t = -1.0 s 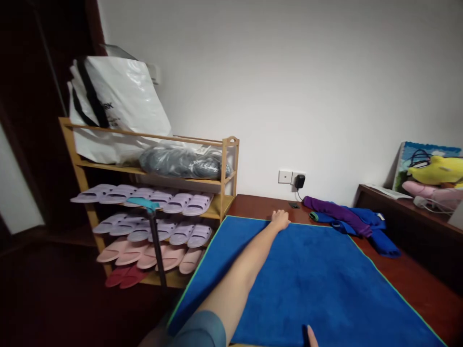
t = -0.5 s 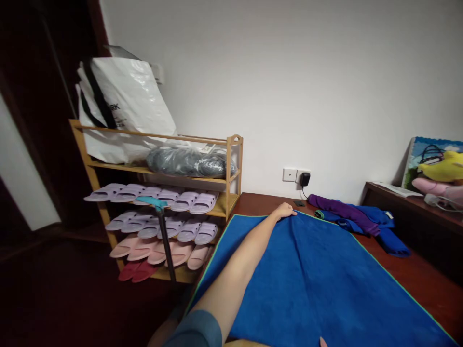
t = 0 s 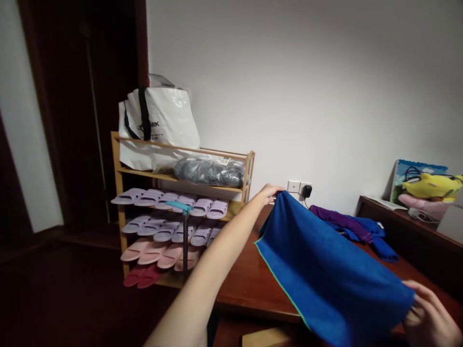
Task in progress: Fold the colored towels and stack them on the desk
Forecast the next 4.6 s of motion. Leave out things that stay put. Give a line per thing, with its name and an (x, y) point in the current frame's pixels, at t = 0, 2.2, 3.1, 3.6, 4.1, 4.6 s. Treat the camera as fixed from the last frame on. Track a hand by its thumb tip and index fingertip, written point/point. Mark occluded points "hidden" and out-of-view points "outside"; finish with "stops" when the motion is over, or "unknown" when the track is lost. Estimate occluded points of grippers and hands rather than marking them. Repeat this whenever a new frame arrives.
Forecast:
blue towel with green trim: (329, 265) (306, 220) (300, 237) (289, 276) (284, 273) (278, 265)
left hand: (286, 187)/(285, 187) (254, 167)/(250, 170) (213, 167)/(210, 170) (195, 193)/(193, 200) (237, 217)/(236, 218) (256, 227)/(255, 219)
right hand: (411, 292)/(404, 284) (371, 194)/(377, 189) unknown

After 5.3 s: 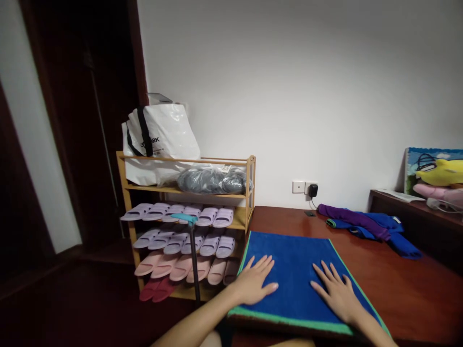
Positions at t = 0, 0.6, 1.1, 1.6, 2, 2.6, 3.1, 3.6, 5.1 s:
blue towel with green trim: (295, 272) (296, 265) (293, 253) (289, 231) (287, 223) stops
purple towel: (354, 219) (354, 219) (354, 219) (354, 219) (354, 219) (354, 219) (354, 219) (354, 219) (352, 207)
left hand: (278, 285)/(278, 260) (280, 297)/(282, 273) (285, 300)/(280, 273) (282, 255)/(278, 241) (276, 243)/(274, 233) (276, 243)/(267, 234) (274, 241)/(266, 232) (267, 239)/(262, 231) (267, 238)/(263, 233)
right hand: (312, 283)/(314, 264) (314, 296)/(318, 275) (321, 298)/(322, 279) (306, 252)/(310, 243) (301, 243)/(305, 236) (305, 241)/(310, 234) (304, 242)/(310, 235) (361, 248)/(367, 243) (365, 202)/(364, 197)

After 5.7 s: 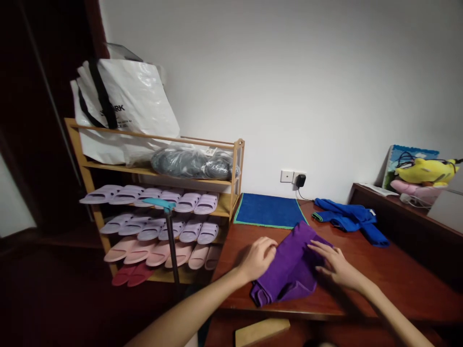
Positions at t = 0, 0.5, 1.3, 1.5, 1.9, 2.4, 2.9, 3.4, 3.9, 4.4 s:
purple towel: (291, 265) (291, 277) (292, 279) (295, 276) (287, 288) (289, 287) (287, 283) (275, 286) (279, 284) (287, 288)
left hand: (275, 252)/(279, 250) (270, 301)/(278, 282) (276, 271)/(285, 271) (287, 272)/(293, 262) (254, 267)/(261, 254) (255, 278)/(252, 284) (262, 281)/(267, 263) (219, 264)/(225, 260) (227, 263)/(227, 251) (225, 262)/(239, 253)
right hand: (318, 268)/(307, 248) (326, 273)/(326, 276) (296, 280)/(290, 271) (298, 290)/(293, 279) (329, 266)/(330, 270) (346, 271)/(347, 266) (323, 267)/(321, 253) (343, 278)/(339, 274) unknown

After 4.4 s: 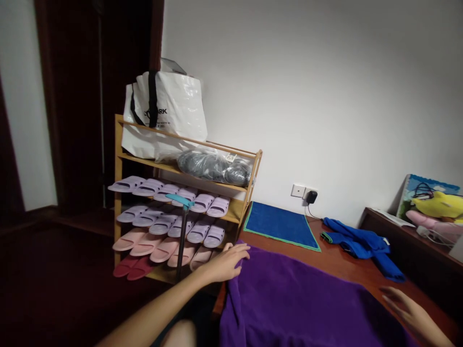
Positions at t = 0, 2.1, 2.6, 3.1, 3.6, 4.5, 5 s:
purple towel: (304, 304) (313, 303) (304, 279) (298, 274) (297, 267) (311, 282) (313, 279)
left hand: (237, 268)/(251, 261) (237, 234)/(240, 231) (245, 225)/(241, 226) (244, 221)/(243, 226) (241, 222)/(238, 224) (245, 223)/(242, 219) (284, 279)/(291, 270)
right hand: (381, 301)/(378, 293) (397, 283)/(395, 283) (383, 268)/(381, 274) (378, 262)/(372, 266) (366, 263)/(362, 265) (309, 276)/(309, 263) (309, 275)/(309, 263)

